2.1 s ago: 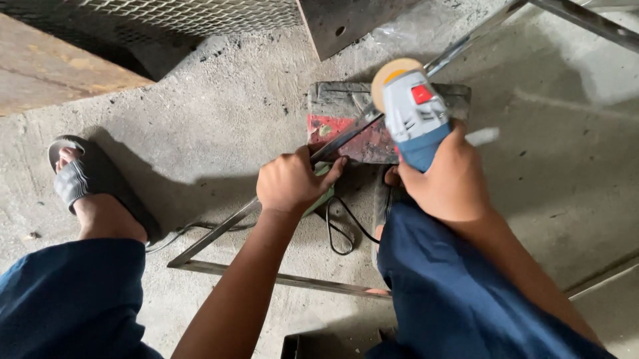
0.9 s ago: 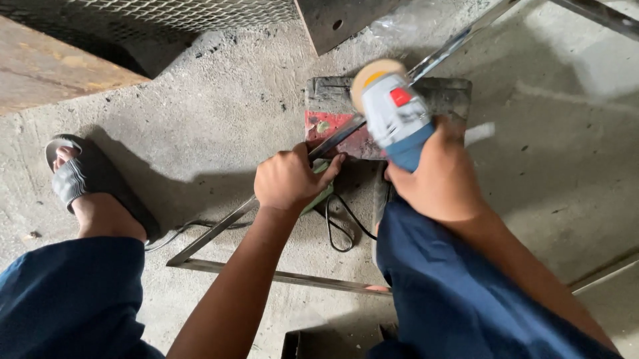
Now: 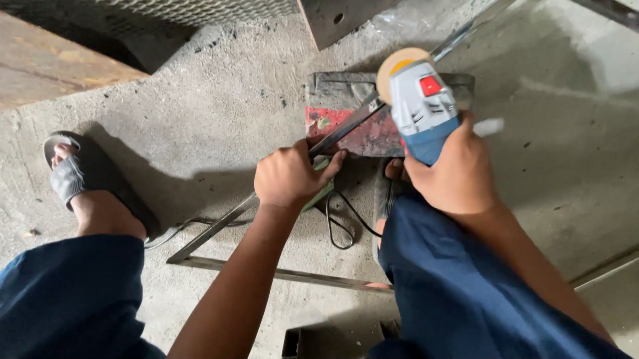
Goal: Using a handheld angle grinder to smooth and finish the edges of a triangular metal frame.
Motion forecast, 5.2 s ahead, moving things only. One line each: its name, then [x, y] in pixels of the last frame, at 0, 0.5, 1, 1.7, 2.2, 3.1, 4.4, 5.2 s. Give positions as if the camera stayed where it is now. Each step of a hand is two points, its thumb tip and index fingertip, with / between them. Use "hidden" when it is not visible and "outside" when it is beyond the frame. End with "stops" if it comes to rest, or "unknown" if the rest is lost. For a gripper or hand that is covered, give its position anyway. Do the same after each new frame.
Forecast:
blue and silver angle grinder: [424, 110] [424, 108] [402, 120] [427, 100] [406, 113] [462, 74] [455, 82] [468, 77]
left hand: [344, 158]/[305, 164] [343, 158]/[304, 165] [342, 158]/[303, 164] [344, 160]/[303, 164] [345, 158]/[304, 164] [341, 156]/[305, 159] [341, 156]/[308, 153] [341, 155]/[310, 149]
right hand: [411, 153]/[458, 118] [416, 150]/[458, 118] [396, 159]/[442, 124] [413, 139]/[457, 115] [404, 152]/[442, 119] [438, 112]/[487, 88] [431, 120]/[482, 91] [448, 121]/[501, 79]

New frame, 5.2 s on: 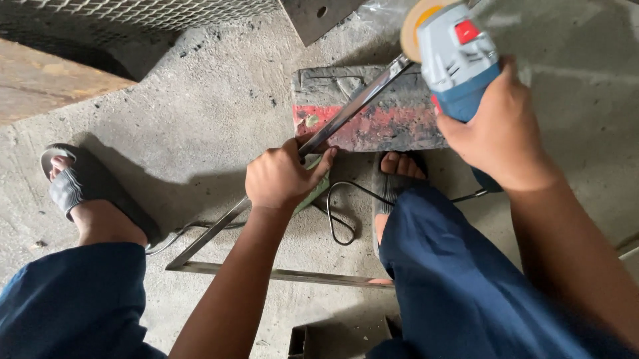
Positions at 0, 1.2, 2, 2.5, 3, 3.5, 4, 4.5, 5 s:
blue and silver angle grinder: [459, 64] [536, 64] [535, 49] [507, 44] [483, 54] [467, 63] [454, 81] [457, 71] [430, 92]
left hand: [332, 152]/[302, 148] [333, 151]/[295, 163] [334, 154]/[297, 158] [334, 154]/[294, 163] [333, 154]/[297, 155] [332, 154]/[297, 152] [332, 153]/[299, 149] [332, 153]/[296, 155] [331, 152]/[296, 156]
right hand: [441, 110]/[493, 63] [491, 87]/[547, 59] [497, 85]/[546, 60] [480, 88]/[540, 48] [463, 105]/[515, 61] [448, 112]/[497, 73] [437, 122]/[487, 86] [441, 115]/[493, 77] [420, 129]/[467, 97]

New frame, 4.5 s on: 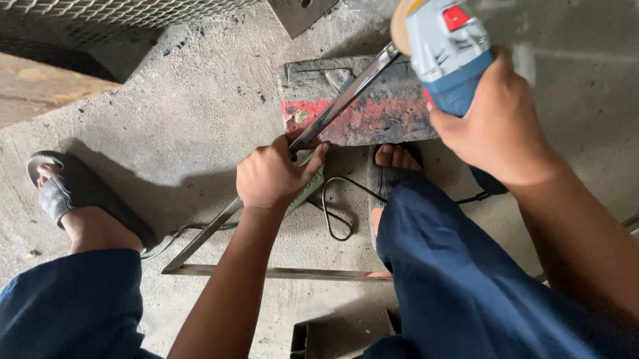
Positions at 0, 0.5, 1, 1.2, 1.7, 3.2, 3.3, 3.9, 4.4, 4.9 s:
blue and silver angle grinder: [449, 58] [422, 81] [401, 98] [405, 91] [381, 114] [380, 112] [371, 116] [378, 115] [370, 115] [365, 127]
triangular metal frame: [319, 124] [317, 126] [317, 126] [315, 127] [316, 128] [315, 128] [315, 128] [313, 130] [314, 129] [310, 133]
right hand: [434, 105]/[486, 63] [413, 120]/[460, 85] [398, 142]/[438, 92] [398, 138]/[441, 94] [382, 157]/[421, 112] [386, 158]/[427, 109] [375, 159]/[416, 113] [380, 160]/[421, 112] [375, 159]/[411, 112] [374, 168]/[412, 117]

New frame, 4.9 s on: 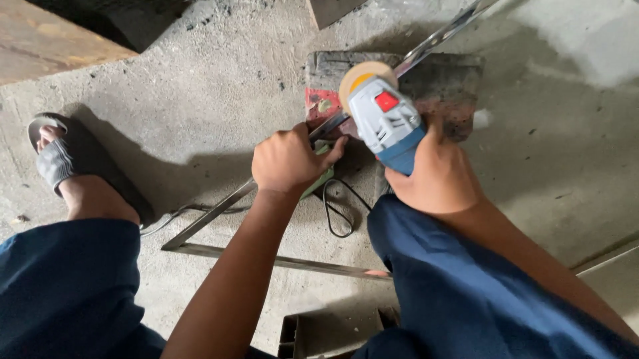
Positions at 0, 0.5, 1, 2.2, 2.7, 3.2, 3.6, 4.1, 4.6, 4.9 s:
blue and silver angle grinder: [385, 124] [423, 109] [440, 107] [433, 96] [413, 106] [418, 101] [405, 102] [401, 102] [378, 123] [402, 103]
left hand: [345, 143]/[302, 147] [345, 148]/[303, 147] [346, 150]/[300, 133] [346, 140]/[302, 143] stops
right hand: [390, 165]/[433, 119] [409, 149]/[459, 110] [418, 144]/[472, 110] [413, 134]/[464, 99] [401, 150]/[448, 108] [412, 143]/[455, 102] [402, 151]/[442, 108] [397, 149]/[437, 105] [385, 167]/[410, 107] [395, 150]/[442, 102]

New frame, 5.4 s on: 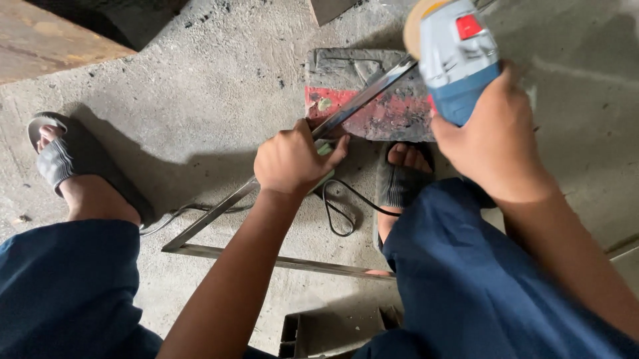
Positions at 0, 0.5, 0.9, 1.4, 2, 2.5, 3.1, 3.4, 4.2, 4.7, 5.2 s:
blue and silver angle grinder: [459, 64] [451, 70] [372, 134] [515, 57] [430, 90] [403, 108] [416, 101] [370, 131] [552, 94] [555, 115] [523, 119]
triangular metal frame: [339, 117] [340, 116] [323, 130] [341, 116] [339, 116] [339, 118] [340, 117] [324, 130] [345, 114] [343, 115] [350, 125]
left hand: [348, 137]/[305, 144] [348, 137]/[307, 139] [349, 141]/[305, 141] [348, 139]/[303, 146] [348, 138]/[305, 142] [347, 139]/[304, 141] [351, 144]/[304, 144] [349, 141]/[305, 145] [323, 149]/[299, 142] [286, 169]/[274, 163] [322, 162]/[302, 157]
right hand: [436, 112]/[490, 77] [428, 115]/[480, 89] [385, 175]/[407, 124] [478, 97]/[540, 73] [420, 134]/[467, 89] [404, 153]/[443, 110] [409, 143]/[457, 101] [379, 166]/[408, 117] [499, 114]/[538, 91] [500, 141]/[533, 129] [474, 147]/[504, 124]

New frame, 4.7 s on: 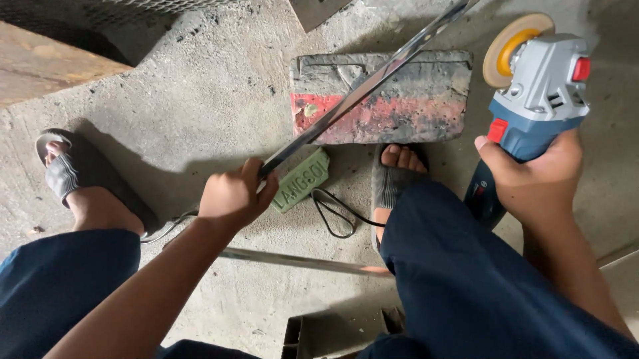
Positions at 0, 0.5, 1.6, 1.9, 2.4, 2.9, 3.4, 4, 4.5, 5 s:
blue and silver angle grinder: [537, 110] [504, 115] [464, 129] [466, 114] [445, 123] [412, 131] [404, 128] [395, 127] [402, 127] [402, 132]
triangular metal frame: [329, 119] [336, 127] [327, 130] [327, 130] [327, 130] [327, 130] [330, 130] [330, 129] [332, 129] [317, 107]
left hand: [274, 174]/[263, 169] [309, 166]/[290, 161] [440, 211]/[428, 172] [437, 187]/[458, 163] [452, 232]/[448, 181] [377, 188]/[333, 158] [396, 169]/[304, 126] [385, 171]/[302, 115] [363, 168]/[309, 122] [339, 150]/[293, 99]
right hand: [483, 138]/[516, 124] [457, 145]/[486, 121] [428, 168]/[466, 139] [425, 159]/[459, 138] [412, 177]/[423, 160] [388, 179]/[409, 142] [383, 170]/[399, 148] [379, 173]/[399, 155] [386, 172]/[404, 158] [381, 178]/[391, 160]

